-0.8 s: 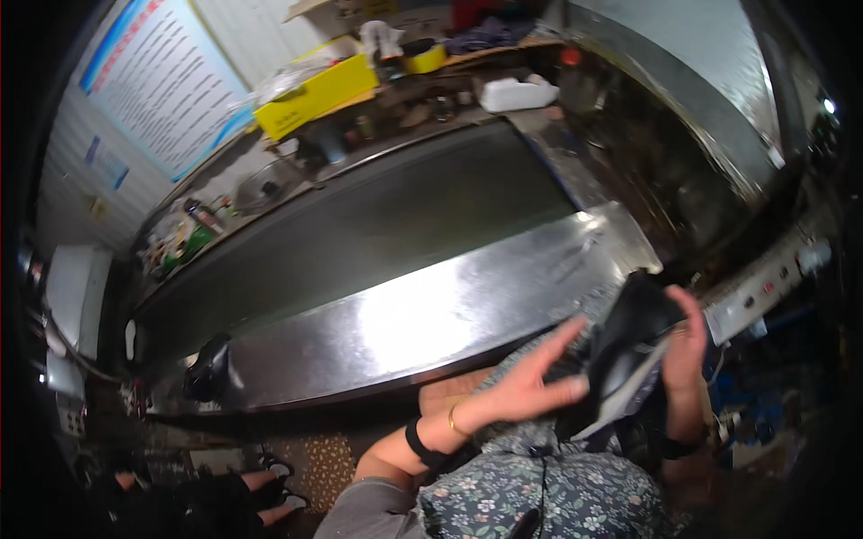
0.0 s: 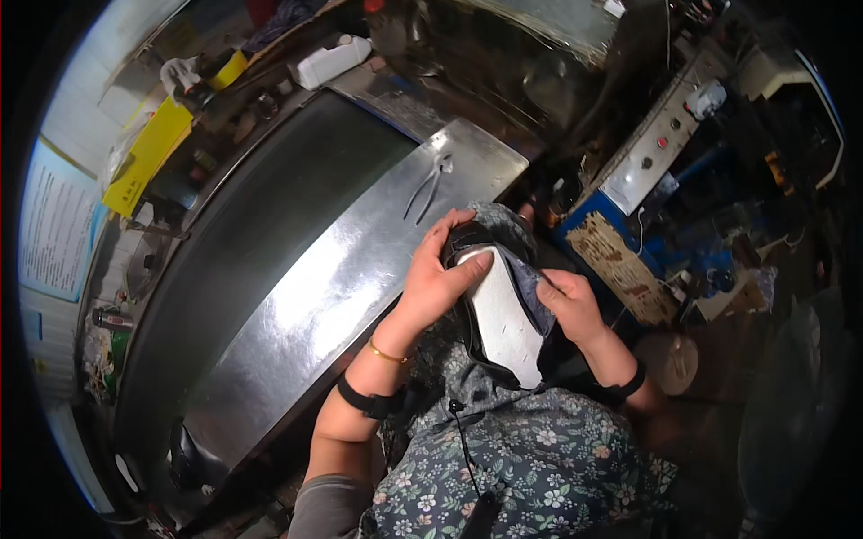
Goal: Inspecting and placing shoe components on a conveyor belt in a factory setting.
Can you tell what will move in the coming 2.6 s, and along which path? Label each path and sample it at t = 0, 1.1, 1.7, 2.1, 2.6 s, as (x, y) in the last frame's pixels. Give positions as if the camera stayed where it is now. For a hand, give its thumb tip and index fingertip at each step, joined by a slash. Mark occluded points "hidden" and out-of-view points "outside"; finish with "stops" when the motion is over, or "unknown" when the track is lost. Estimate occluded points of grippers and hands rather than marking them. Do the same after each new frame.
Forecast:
black shoe upper on a last with white insole: (502, 307) (486, 305) (488, 292) (488, 308) (497, 311)
left hand: (488, 266)/(469, 222) (437, 242)/(447, 231) (462, 302)/(439, 284) (472, 222)/(497, 217) (506, 251)/(508, 226)
right hand: (540, 288)/(523, 283) (504, 305)/(518, 266) (487, 312)/(514, 277) (516, 308)/(524, 274) (517, 237)/(498, 227)

